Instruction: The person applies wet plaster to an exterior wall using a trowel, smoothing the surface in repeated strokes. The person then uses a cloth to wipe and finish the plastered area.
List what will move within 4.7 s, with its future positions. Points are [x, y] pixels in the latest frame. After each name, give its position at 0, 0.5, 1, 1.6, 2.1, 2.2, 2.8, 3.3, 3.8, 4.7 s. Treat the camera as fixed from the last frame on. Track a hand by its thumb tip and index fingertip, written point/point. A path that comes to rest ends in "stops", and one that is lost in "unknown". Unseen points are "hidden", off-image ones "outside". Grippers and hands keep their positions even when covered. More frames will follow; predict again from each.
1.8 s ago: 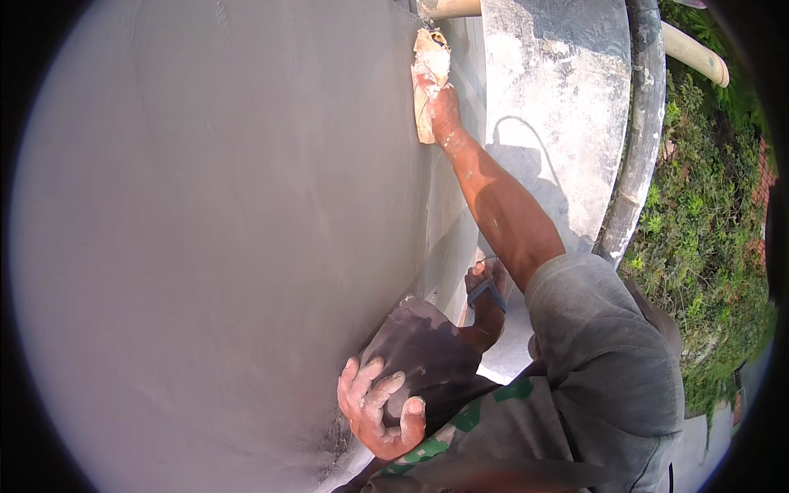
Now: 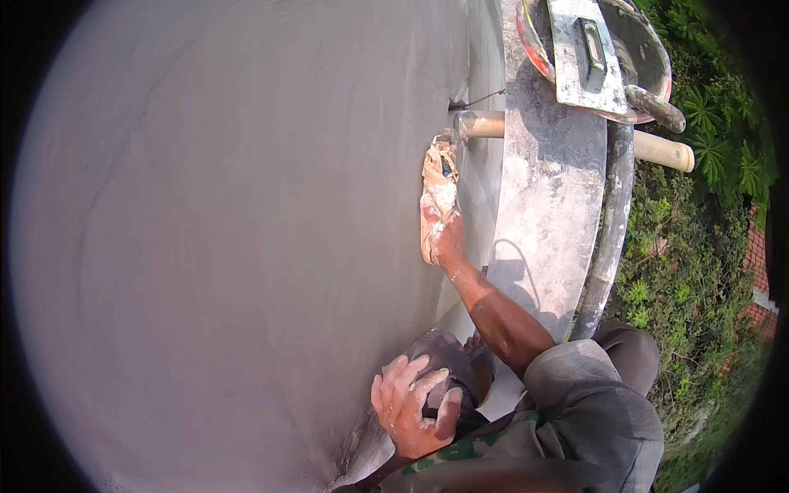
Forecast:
plastering float wrapped in brown paper: [439, 197] [439, 115] [436, 98] [432, 162] [400, 61] [401, 84] [414, 85] [427, 66] [429, 106] [345, 30]
left hand: [453, 392]/[440, 378] [447, 400]/[435, 390] [453, 389]/[438, 376] [464, 361]/[449, 342] outside outside outside outside outside unknown
right hand: [423, 164]/[436, 146] [430, 142]/[428, 129] [418, 115]/[419, 101] [413, 140]/[426, 133] [372, 57]/[391, 62] [377, 77]/[390, 85] [390, 64]/[398, 70] [409, 48]/[411, 64] [412, 96]/[421, 97] [309, 38]/[331, 34]

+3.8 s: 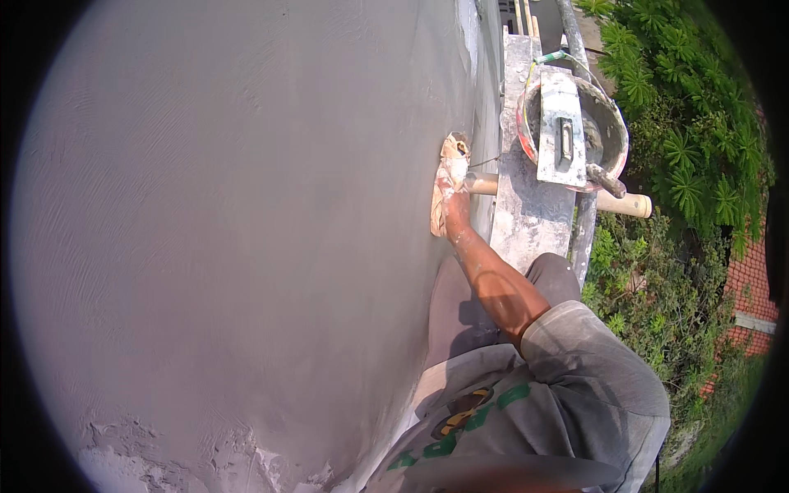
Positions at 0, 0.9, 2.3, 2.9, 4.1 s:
plastering float wrapped in brown paper: [450, 179] [418, 135] hidden outside outside
left hand: outside outside [292, 484]/[273, 474] outside [478, 195]/[483, 193]
right hand: [440, 172]/[443, 171] [399, 139]/[404, 131] unknown

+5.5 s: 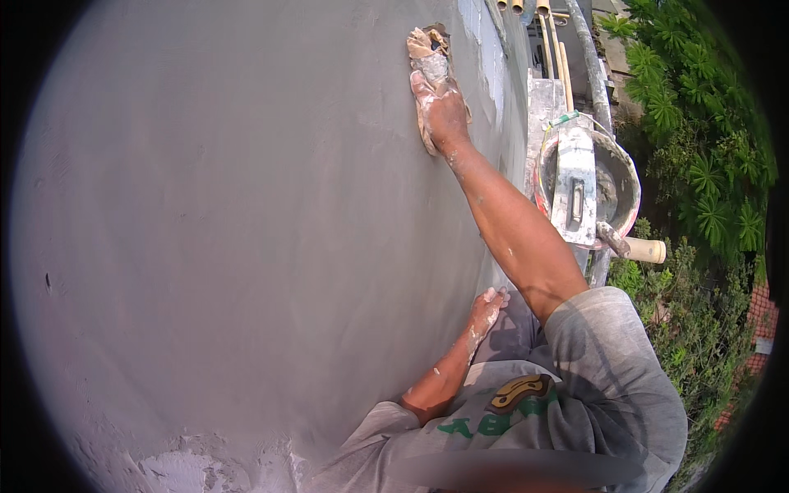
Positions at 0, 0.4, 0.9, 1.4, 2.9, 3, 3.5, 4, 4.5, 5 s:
plastering float wrapped in brown paper: [432, 74] [402, 29] [349, 35] [257, 158] [453, 288] [433, 253] [461, 316] [469, 320] [459, 350] [447, 369]
left hand: [504, 289]/[507, 293] [505, 280]/[508, 288] [513, 281]/[513, 283] [486, 312]/[484, 306] [428, 394]/[436, 376] [433, 390]/[439, 373] [453, 387]/[453, 375] [440, 386]/[435, 373] [450, 398]/[445, 390] [422, 445]/[421, 437]
right hand: [410, 90]/[433, 80] [379, 59]/[399, 45] [320, 82]/[339, 54] [239, 234]/[251, 146] [441, 304]/[455, 276] [417, 286]/[439, 248] [454, 318]/[457, 308] [468, 310]/[466, 311] [458, 340]/[453, 340] [445, 360]/[445, 361]

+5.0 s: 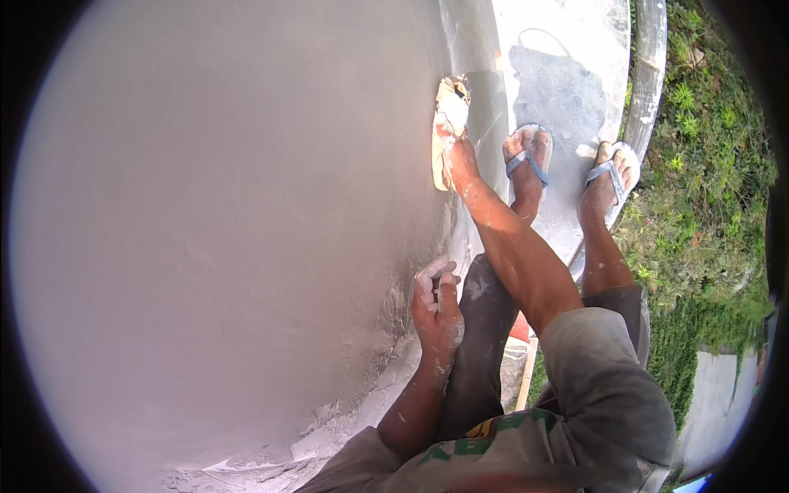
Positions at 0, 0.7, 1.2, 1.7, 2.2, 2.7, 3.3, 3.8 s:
plastering float wrapped in brown paper: [449, 127] [301, 278] [215, 383] [101, 458] [72, 349] hidden hidden hidden
left hand: [446, 281]/[443, 263] [507, 321]/[488, 302] [500, 355]/[492, 328] [489, 367]/[489, 337] [431, 369]/[421, 324] [448, 363]/[437, 318] [399, 286]/[401, 260] [496, 174]/[452, 156]
right hand: [438, 115]/[443, 115] [283, 332]/[274, 286] [219, 407]/[190, 371] [126, 461]/[82, 424] [73, 378]/[68, 302] unknown

